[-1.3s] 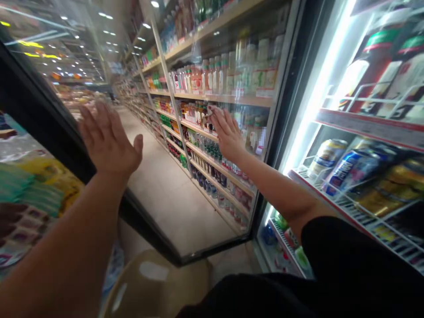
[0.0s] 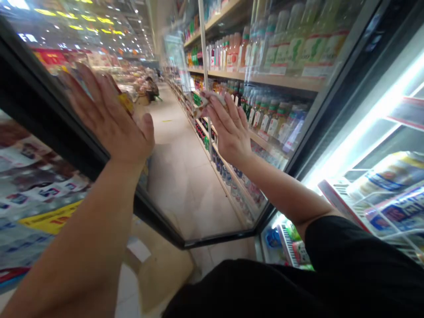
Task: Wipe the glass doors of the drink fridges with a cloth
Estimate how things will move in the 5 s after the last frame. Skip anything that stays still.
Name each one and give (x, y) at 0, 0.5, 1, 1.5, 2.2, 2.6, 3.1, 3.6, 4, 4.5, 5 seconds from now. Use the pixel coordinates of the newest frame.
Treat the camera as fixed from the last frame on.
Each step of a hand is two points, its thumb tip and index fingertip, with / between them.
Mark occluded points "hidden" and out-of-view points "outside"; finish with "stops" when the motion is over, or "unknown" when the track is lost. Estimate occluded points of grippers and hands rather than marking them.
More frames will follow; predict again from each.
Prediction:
small patterned white cloth: (207, 103) (200, 102) (188, 110) (192, 101) (185, 65) (192, 66) (208, 98) (192, 104) (187, 78) (151, 47) (179, 65)
black-framed glass fridge door: (189, 88) (180, 94) (192, 92) (196, 84) (169, 62) (161, 58) (179, 64) (171, 61) (167, 52) (155, 52) (158, 58)
left hand: (151, 119)/(101, 76) (149, 124)/(92, 76) (160, 115)/(112, 78) (161, 113)/(124, 77) (160, 113)/(145, 86) (160, 113)/(143, 85) (160, 113)/(140, 85) stops
right hand: (221, 126)/(203, 108) (212, 127)/(194, 106) (203, 129)/(182, 114) (210, 118)/(191, 103) (190, 99)/(177, 60) (195, 98)/(182, 59) (217, 118)/(205, 94) (209, 119)/(186, 102) (206, 103)/(184, 73) (174, 77)/(146, 41) (196, 91)/(173, 70)

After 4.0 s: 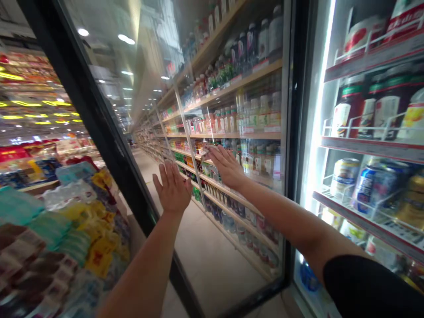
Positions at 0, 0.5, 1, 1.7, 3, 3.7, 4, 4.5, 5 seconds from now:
small patterned white cloth: (209, 152) (189, 142) (203, 146) (237, 136) (218, 138) (188, 159) (197, 179) (193, 178) (183, 187)
black-framed glass fridge door: (195, 141) (191, 144) (189, 145) (207, 143) (204, 143) (193, 150) (192, 147) (191, 138) (191, 138)
left hand: (190, 179)/(174, 164) (190, 181)/(176, 165) (190, 179)/(174, 164) (190, 177)/(169, 163) (191, 177)/(175, 162) (186, 180)/(177, 161) (198, 181)/(193, 163) (214, 186)/(201, 169) (192, 190)/(188, 176)
right hand: (224, 163)/(208, 150) (204, 154)/(187, 140) (216, 157)/(199, 149) (246, 147)/(233, 138) (229, 150)/(217, 137) (192, 169)/(187, 154) (215, 165)/(219, 148) (228, 167)/(230, 153) (228, 167)/(229, 152)

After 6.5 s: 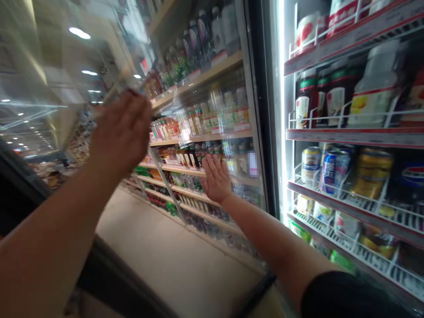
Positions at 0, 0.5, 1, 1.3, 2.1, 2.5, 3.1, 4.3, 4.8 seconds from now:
small patterned white cloth: (129, 106) (98, 93) (93, 140) (87, 163) (144, 239) (175, 223) (143, 194) (167, 185) (202, 171)
black-framed glass fridge door: (146, 150) (155, 150) (147, 153) (145, 157) (150, 158) (150, 155) (150, 153) (148, 160) (147, 160)
left hand: (149, 132)/(150, 105) (149, 129)/(135, 98) (142, 163)/(126, 134) (134, 183)/(122, 157) (156, 245)/(166, 228) (179, 231)/(193, 215) (164, 205)/(166, 187) (194, 193)/(186, 172) (215, 191)/(210, 165)
right hand: (200, 177)/(200, 161) (200, 177)/(200, 159) (201, 177)/(201, 159) (201, 177)/(201, 159) (202, 177)/(202, 160) (201, 177)/(201, 160) (202, 177)/(201, 160) (204, 178)/(202, 161) (207, 182)/(204, 162)

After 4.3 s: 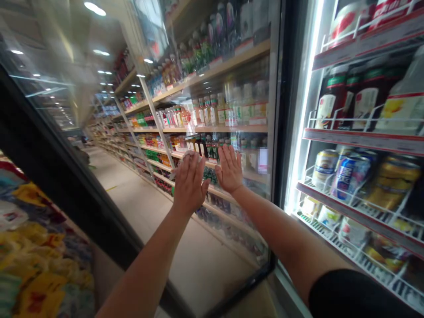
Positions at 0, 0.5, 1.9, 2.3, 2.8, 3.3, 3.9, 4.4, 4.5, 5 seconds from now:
small patterned white cloth: (185, 166) (219, 157) (226, 144) (238, 147) (256, 136) (241, 125) (216, 135) (205, 110) (213, 95) (234, 107)
black-framed glass fridge door: (169, 141) (168, 141) (173, 135) (169, 135) (172, 135) (185, 134) (184, 141) (184, 140) stops
left hand: (208, 178)/(203, 156) (229, 178)/(227, 152) (194, 165)/(184, 144) (194, 165)/(184, 144) (194, 166)/(185, 144) stops
right hand: (217, 166)/(217, 149) (219, 171)/(219, 151) (231, 154)/(223, 134) (243, 149)/(243, 126) (258, 141)/(265, 124) (240, 137)/(243, 115) (219, 133)/(214, 114) (205, 115)/(203, 91) (211, 103)/(217, 81) (233, 121)/(237, 98)

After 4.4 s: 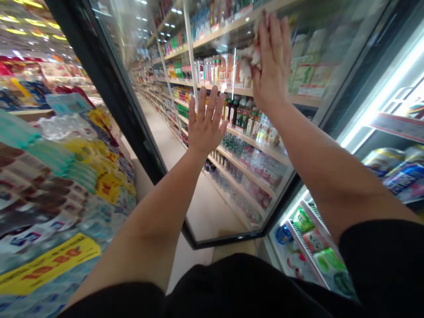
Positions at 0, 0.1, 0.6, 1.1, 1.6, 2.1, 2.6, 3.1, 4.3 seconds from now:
small patterned white cloth: (256, 53) (273, 32) (292, 58) (310, 100) (293, 123) (303, 101) (281, 37) (296, 44) (291, 124)
black-framed glass fridge door: (222, 88) (221, 89) (221, 86) (221, 87) (219, 84) (222, 84) (216, 80) (215, 83) (210, 86)
right hand: (253, 61)/(261, 23) (267, 44)/(285, 9) (283, 77)/(300, 44) (307, 100)/(326, 82) (290, 125)/(306, 102) (300, 104)/(316, 80) (274, 61)/(287, 15) (285, 70)/(301, 30) (285, 133)/(302, 111)

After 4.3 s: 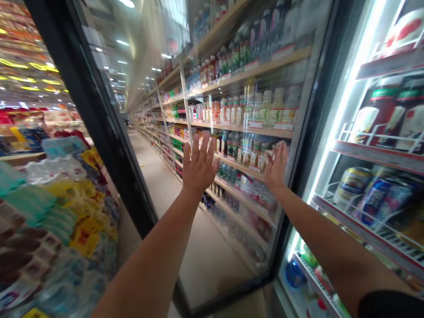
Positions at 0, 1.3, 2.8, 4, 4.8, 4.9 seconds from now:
small patterned white cloth: (274, 155) (247, 183) (229, 114) (193, 97) (180, 100) (175, 113)
black-framed glass fridge door: (202, 133) (205, 131) (209, 127) stops
left hand: (217, 160)/(215, 139) (217, 159)/(213, 138) (200, 177)/(192, 160) stops
right hand: (270, 162)/(279, 144) (248, 185)/(246, 167) (231, 125)/(229, 98) (197, 117)/(188, 89) (188, 121)/(172, 89) (185, 126)/(166, 100)

